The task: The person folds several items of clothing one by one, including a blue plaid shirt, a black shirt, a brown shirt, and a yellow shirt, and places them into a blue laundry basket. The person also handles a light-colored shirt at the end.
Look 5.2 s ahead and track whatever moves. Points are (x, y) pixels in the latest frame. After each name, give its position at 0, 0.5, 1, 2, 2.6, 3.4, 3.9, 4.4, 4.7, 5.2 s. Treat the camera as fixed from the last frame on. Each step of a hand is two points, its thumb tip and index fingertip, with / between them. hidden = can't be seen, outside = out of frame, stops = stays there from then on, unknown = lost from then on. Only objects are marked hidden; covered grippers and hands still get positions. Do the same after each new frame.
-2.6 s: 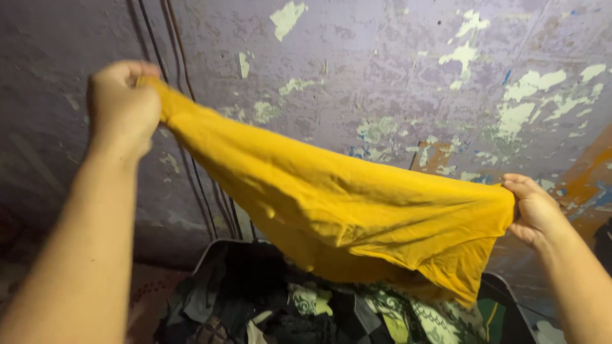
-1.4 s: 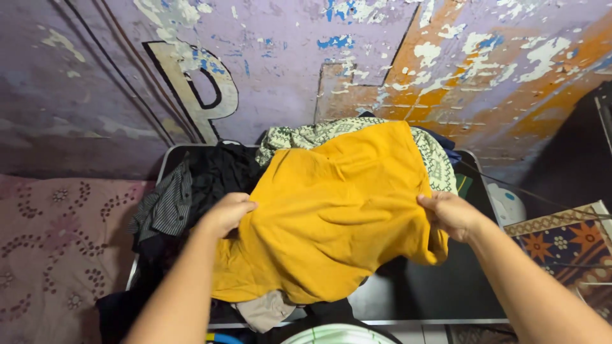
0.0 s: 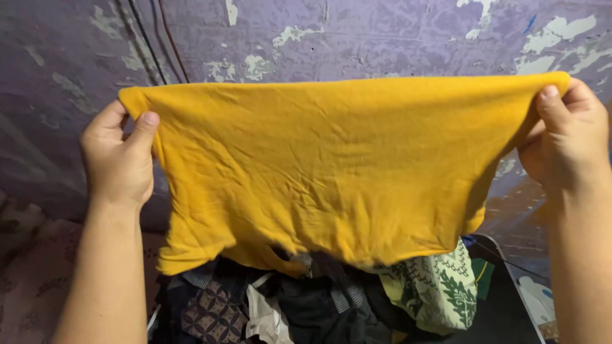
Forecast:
yellow shirt: (335, 167) (346, 206) (371, 202) (313, 218) (318, 202) (259, 220) (275, 285) stops
left hand: (154, 112)/(148, 98) (188, 35)/(194, 40) (297, 63)/(303, 46) (307, 124)/(303, 105) (240, 157)/(258, 151) (210, 270)/(212, 266) (232, 321)/(225, 316) (240, 287)/(238, 285) (238, 280)/(243, 282) (231, 281)/(241, 269)
right hand: (545, 86)/(546, 88) (509, 40)/(500, 30) (415, 43)/(405, 39) (327, 138)/(326, 143) (375, 144)/(372, 146) (305, 241)/(301, 230) (297, 289)/(312, 284) (281, 273)/(300, 283) (284, 266)/(294, 282) (309, 273)/(303, 272)

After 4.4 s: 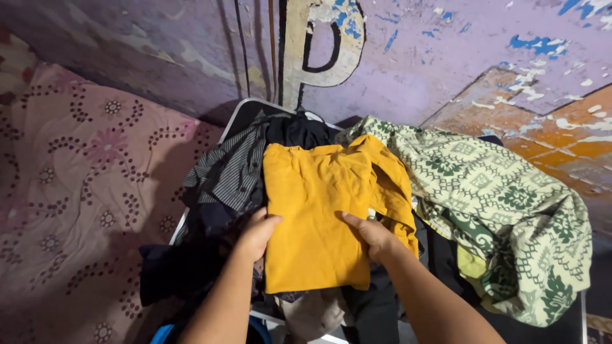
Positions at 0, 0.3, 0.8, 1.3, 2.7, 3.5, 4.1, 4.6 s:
yellow shirt: (323, 215) (323, 216) (335, 229) outside outside outside outside outside
left hand: (287, 215)/(281, 208) (286, 207)/(288, 205) (291, 224)/(299, 204) outside outside outside outside outside
right hand: (338, 210)/(352, 219) (343, 203)/(345, 217) (381, 225)/(367, 218) outside outside outside/(245, 327) outside/(249, 323) outside

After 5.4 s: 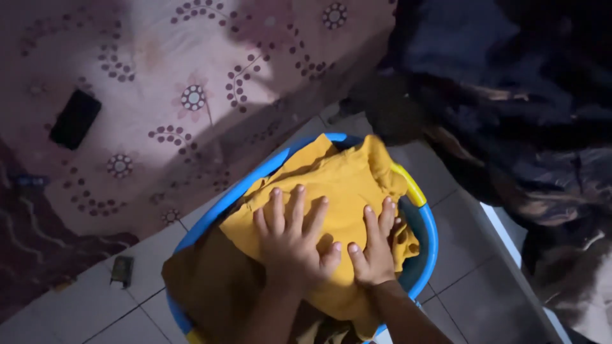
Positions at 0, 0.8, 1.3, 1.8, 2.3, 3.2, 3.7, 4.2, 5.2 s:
yellow shirt: (325, 210) (321, 230) (320, 244) (326, 249) (374, 291) (313, 246) (353, 258) (367, 258) (348, 210)
left hand: (338, 241)/(325, 199) (318, 260)/(282, 244) (316, 281)/(286, 277) (330, 270)/(296, 260) (352, 322)/(354, 270) (288, 270)/(233, 236) (330, 304)/(287, 258) (348, 286)/(318, 264) (362, 262)/(347, 224)
right hand: (353, 247)/(368, 209) (355, 247)/(369, 210) (360, 259)/(378, 225) (358, 281)/(368, 238) (433, 330)/(451, 247) (373, 238)/(389, 198) (420, 245)/(409, 228) (376, 264)/(394, 220) (359, 254)/(375, 212)

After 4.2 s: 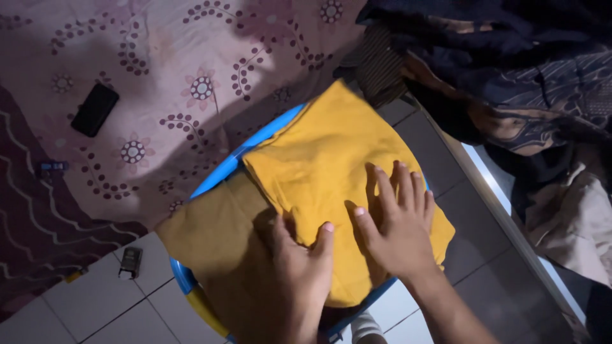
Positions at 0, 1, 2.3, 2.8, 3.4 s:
yellow shirt: (344, 191) (329, 162) (331, 187) (337, 189) (401, 161)
left hand: (330, 227)/(303, 213) (345, 209)/(330, 173) (312, 239)/(298, 169) (330, 233)/(314, 178) outside
right hand: (357, 207)/(375, 167) (346, 211)/(361, 172) (302, 278)/(342, 221) (384, 240)/(392, 216) outside

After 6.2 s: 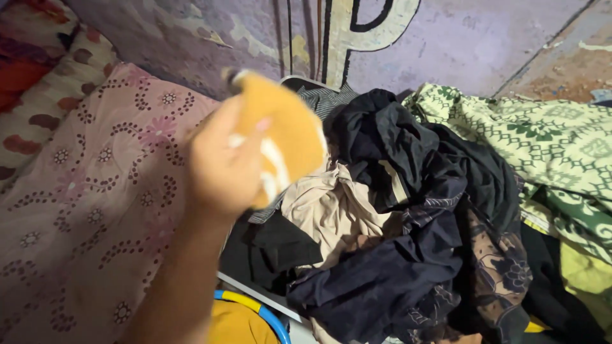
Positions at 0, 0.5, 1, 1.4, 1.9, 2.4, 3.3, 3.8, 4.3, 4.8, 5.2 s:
beige trousers: (330, 210) (330, 210) (330, 210) (347, 180) (537, 84) (563, 165) (437, 171) (434, 160) (485, 177) (485, 182) (495, 190)
orange cloth with white stripes: (279, 139) (556, 269) outside outside outside hidden hidden hidden hidden hidden hidden
left hand: (266, 122)/(271, 114) (595, 338)/(591, 326) (523, 325)/(538, 314) (389, 140)/(400, 141) unknown

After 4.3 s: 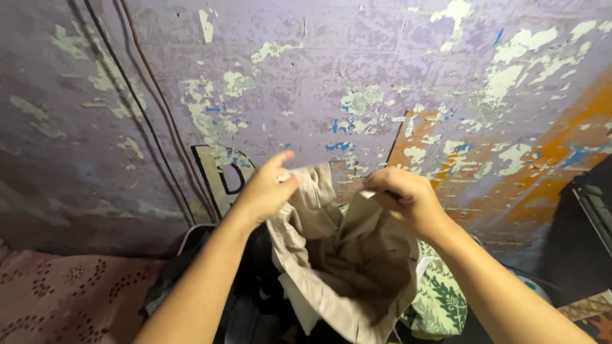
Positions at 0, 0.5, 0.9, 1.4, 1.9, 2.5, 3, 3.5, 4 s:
beige trousers: (344, 258) (349, 264) (356, 273) (362, 290) (364, 289) (366, 286) (368, 283) (348, 286) (346, 287)
left hand: (297, 178)/(296, 156) (306, 168)/(311, 170) (352, 195)/(361, 196) (361, 208)/(365, 213) (360, 222)/(359, 222) (356, 273)/(355, 255) (347, 269)/(372, 262) (329, 231)/(351, 231) (324, 227)/(326, 232)
right hand: (371, 193)/(364, 189) (363, 210)/(351, 212) (365, 199)/(372, 207) (368, 205)/(378, 212) (373, 216)/(389, 211) (388, 202)/(398, 199) (378, 199)/(388, 193) (358, 275)/(364, 268) (369, 263)/(374, 267)

